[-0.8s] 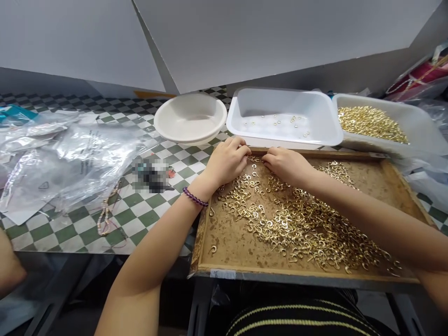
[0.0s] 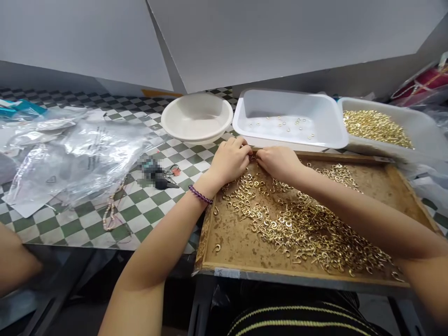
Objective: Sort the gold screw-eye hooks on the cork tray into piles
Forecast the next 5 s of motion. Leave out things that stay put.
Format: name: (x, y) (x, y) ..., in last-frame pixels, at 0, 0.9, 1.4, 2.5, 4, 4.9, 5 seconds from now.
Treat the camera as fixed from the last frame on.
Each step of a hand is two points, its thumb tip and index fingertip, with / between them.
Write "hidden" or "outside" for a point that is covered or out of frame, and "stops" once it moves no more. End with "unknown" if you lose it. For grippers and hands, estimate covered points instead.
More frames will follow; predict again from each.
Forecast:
gold screw-eye hook: hidden (261, 169) (291, 134) hidden hidden hidden hidden
right hand: (262, 160)/(261, 164) (261, 171)/(265, 171) (288, 136)/(289, 135) (267, 176)/(267, 174) (266, 181)/(267, 184) (260, 191)/(252, 190) (258, 187)/(252, 189)

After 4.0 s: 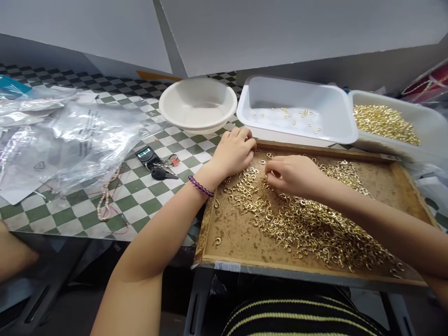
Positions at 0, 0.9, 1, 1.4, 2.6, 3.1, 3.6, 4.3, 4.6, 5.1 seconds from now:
right hand: (269, 175)/(270, 178) (261, 185)/(254, 184) (260, 181)/(254, 183) (258, 180)/(260, 181) (271, 161)/(271, 163) (247, 190)/(247, 191) (262, 163)/(263, 166) (254, 194)/(256, 194) (280, 152)/(277, 152) (252, 193)/(258, 191)

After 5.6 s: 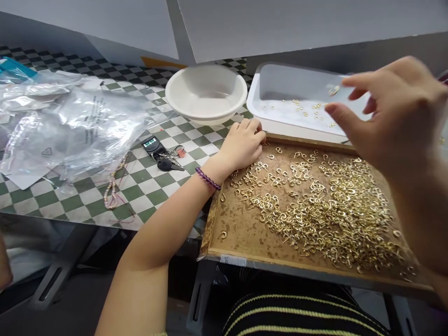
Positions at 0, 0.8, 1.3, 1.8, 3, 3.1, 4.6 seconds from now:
left hand: (259, 144)/(262, 142) (259, 144)/(262, 142) (259, 144)/(262, 142) (259, 144)/(262, 142) (248, 131)/(260, 132) (247, 127)/(259, 128) (246, 125)/(256, 125)
right hand: (318, 112)/(332, 95) (257, 195)/(264, 194) (279, 193)/(281, 196) (296, 199)/(309, 204) (243, 174)/(243, 174) (253, 170)/(254, 170) (275, 147)/(267, 146)

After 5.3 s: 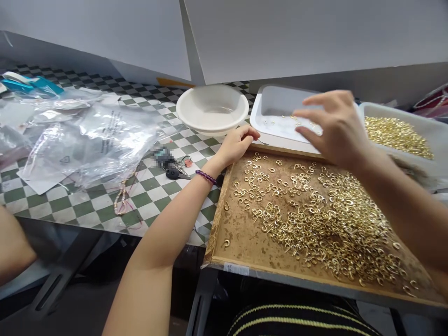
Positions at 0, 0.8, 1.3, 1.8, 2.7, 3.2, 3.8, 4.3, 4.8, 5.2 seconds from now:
gold screw-eye hook: (226, 244) (226, 244) (226, 244) (226, 244) (226, 244) (226, 244) (226, 244) (226, 244) (236, 237) hidden
right hand: (294, 127)/(291, 118) (264, 155)/(258, 158) (278, 139)/(275, 138) (289, 131)/(286, 130) (262, 189)/(265, 193) (291, 164)/(287, 164) (241, 201)/(244, 203) (275, 194)/(273, 189) (241, 240)/(240, 235) (268, 201)/(264, 197)

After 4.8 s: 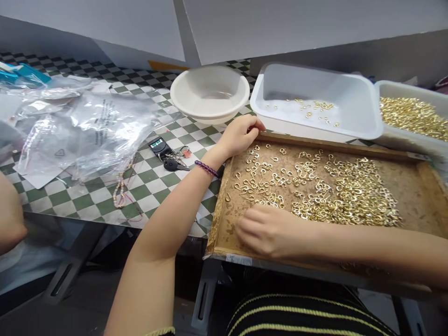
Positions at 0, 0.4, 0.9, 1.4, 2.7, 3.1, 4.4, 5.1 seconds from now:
right hand: (243, 231)/(242, 226) (271, 192)/(266, 188) (251, 242)/(256, 242) (315, 151)/(313, 151) (268, 219)/(276, 225) unknown

